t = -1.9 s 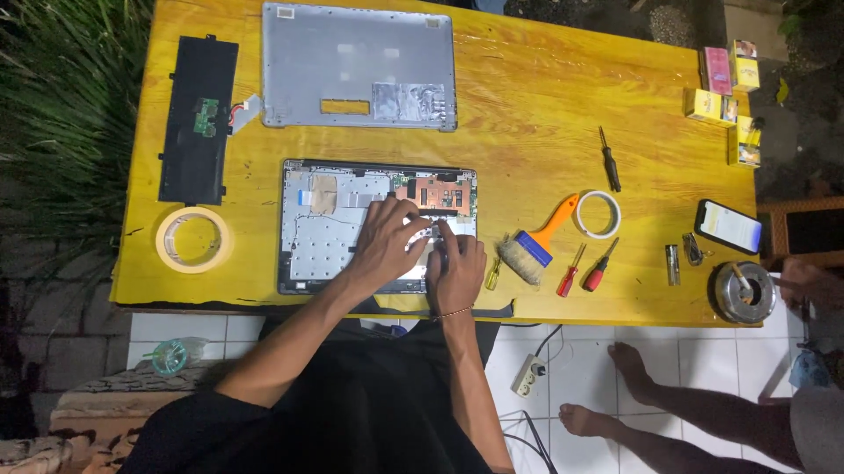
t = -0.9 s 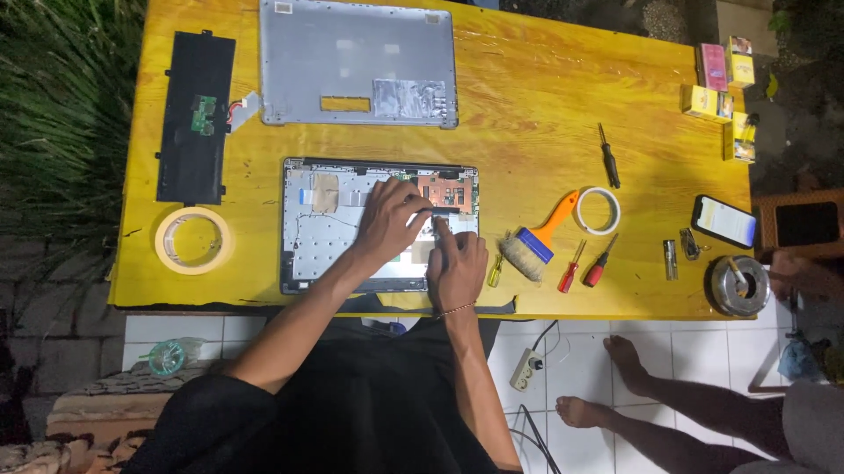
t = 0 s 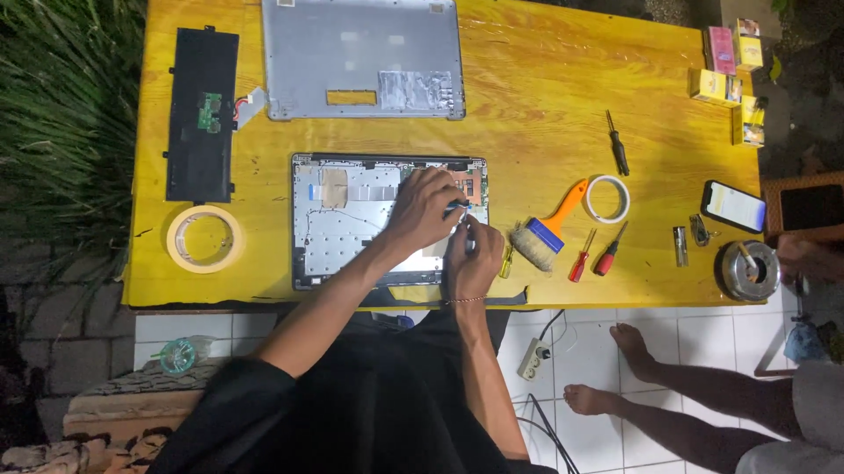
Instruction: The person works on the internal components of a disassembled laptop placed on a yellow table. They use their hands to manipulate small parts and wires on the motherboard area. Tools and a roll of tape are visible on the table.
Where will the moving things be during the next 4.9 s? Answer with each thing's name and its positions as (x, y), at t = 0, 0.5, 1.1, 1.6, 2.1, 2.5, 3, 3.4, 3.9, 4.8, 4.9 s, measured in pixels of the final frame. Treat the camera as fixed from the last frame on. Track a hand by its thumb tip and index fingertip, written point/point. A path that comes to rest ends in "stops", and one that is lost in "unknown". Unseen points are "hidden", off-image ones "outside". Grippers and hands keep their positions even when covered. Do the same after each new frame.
right hand: (463, 227)/(467, 218) (465, 227)/(466, 218) (464, 225)/(470, 214) (464, 224)/(467, 212) (463, 221)/(463, 211) (465, 219)/(465, 211) (462, 220)/(461, 210) (460, 219)/(461, 211) (460, 220)/(460, 210) (464, 216)/(479, 202) (463, 217)/(479, 202)

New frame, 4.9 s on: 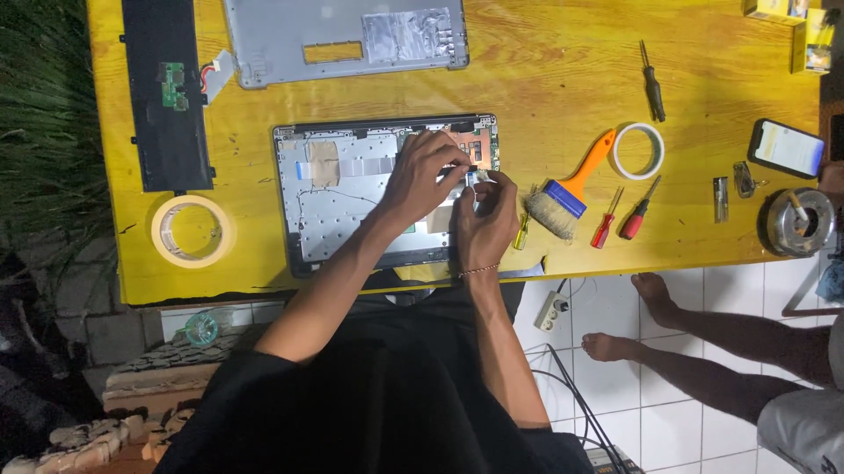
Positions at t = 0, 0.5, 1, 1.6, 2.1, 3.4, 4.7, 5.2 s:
right hand: (470, 190)/(488, 173) (469, 190)/(491, 171) (470, 190)/(491, 169) (468, 188)/(468, 181) (470, 189)/(469, 179) (468, 186)/(492, 171) (468, 193)/(470, 182) (459, 214)/(469, 183)

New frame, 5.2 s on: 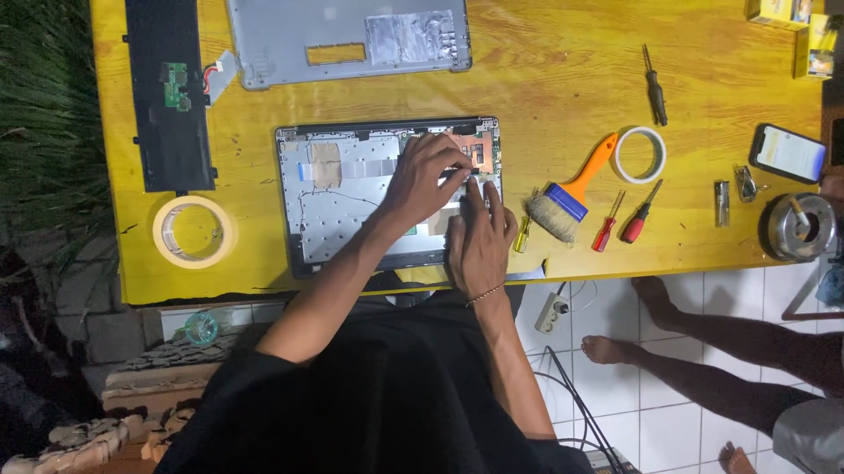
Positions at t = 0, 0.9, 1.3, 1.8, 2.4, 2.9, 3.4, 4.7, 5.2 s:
left hand: (465, 170)/(467, 171) (464, 180)/(472, 181) (464, 179)/(471, 180) (463, 176)/(469, 178) (460, 175)/(470, 176) (459, 172)/(470, 177) (459, 174)/(472, 181) (459, 178)/(473, 183) (449, 159)/(472, 153)
right hand: (459, 217)/(469, 186) (456, 217)/(468, 193) (468, 215)/(490, 200) (475, 200)/(478, 203) (472, 195)/(479, 199) stops

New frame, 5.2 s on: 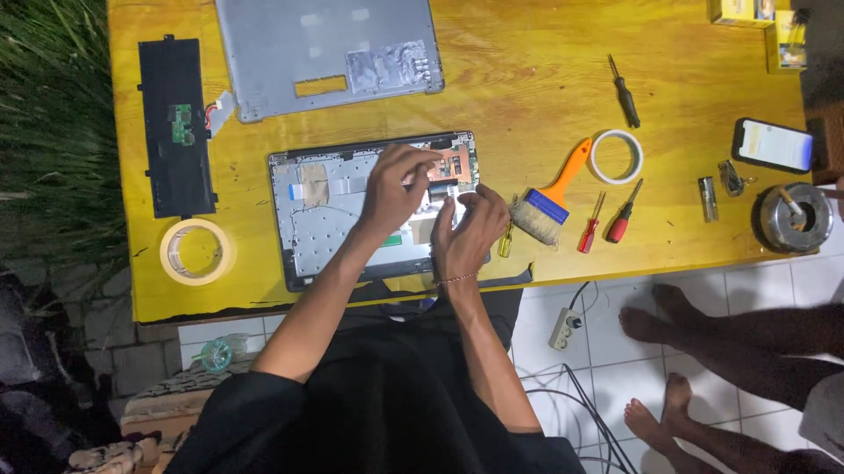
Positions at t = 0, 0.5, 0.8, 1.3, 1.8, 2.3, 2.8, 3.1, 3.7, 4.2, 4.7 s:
left hand: (423, 169)/(443, 162) (423, 192)/(425, 184) (423, 184)/(423, 183) (424, 184)/(421, 184) (428, 184)/(427, 182) stops
right hand: (453, 200)/(459, 201) (431, 205)/(447, 196) (432, 198)/(447, 194) (431, 199)/(444, 197) (433, 196)/(446, 198) (437, 198)/(448, 196) (431, 197)/(443, 183) (430, 196)/(429, 194) stops

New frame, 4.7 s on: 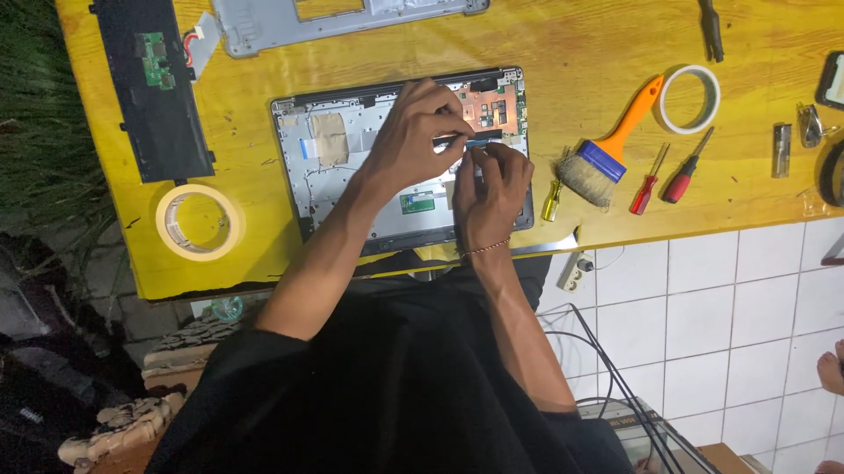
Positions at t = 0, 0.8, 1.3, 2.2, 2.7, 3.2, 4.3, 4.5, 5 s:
right hand: (469, 155)/(472, 151) (469, 153)/(472, 149) (469, 153)/(473, 149) (469, 151)/(473, 147) (471, 153)/(475, 145) (490, 152)/(497, 146) (479, 150)/(489, 146) stops

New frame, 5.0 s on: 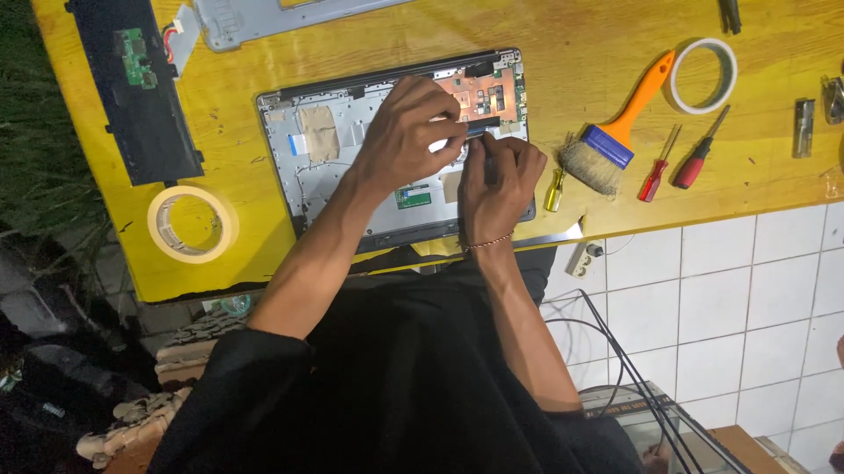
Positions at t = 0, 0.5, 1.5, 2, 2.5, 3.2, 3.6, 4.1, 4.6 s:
right hand: (479, 141)/(484, 135) (483, 140)/(486, 134) (486, 140)/(488, 134) (486, 139)/(487, 137) (484, 140)/(485, 125) (469, 144)/(465, 131) (480, 139)/(459, 130) (489, 135)/(472, 124) (499, 135)/(482, 124)

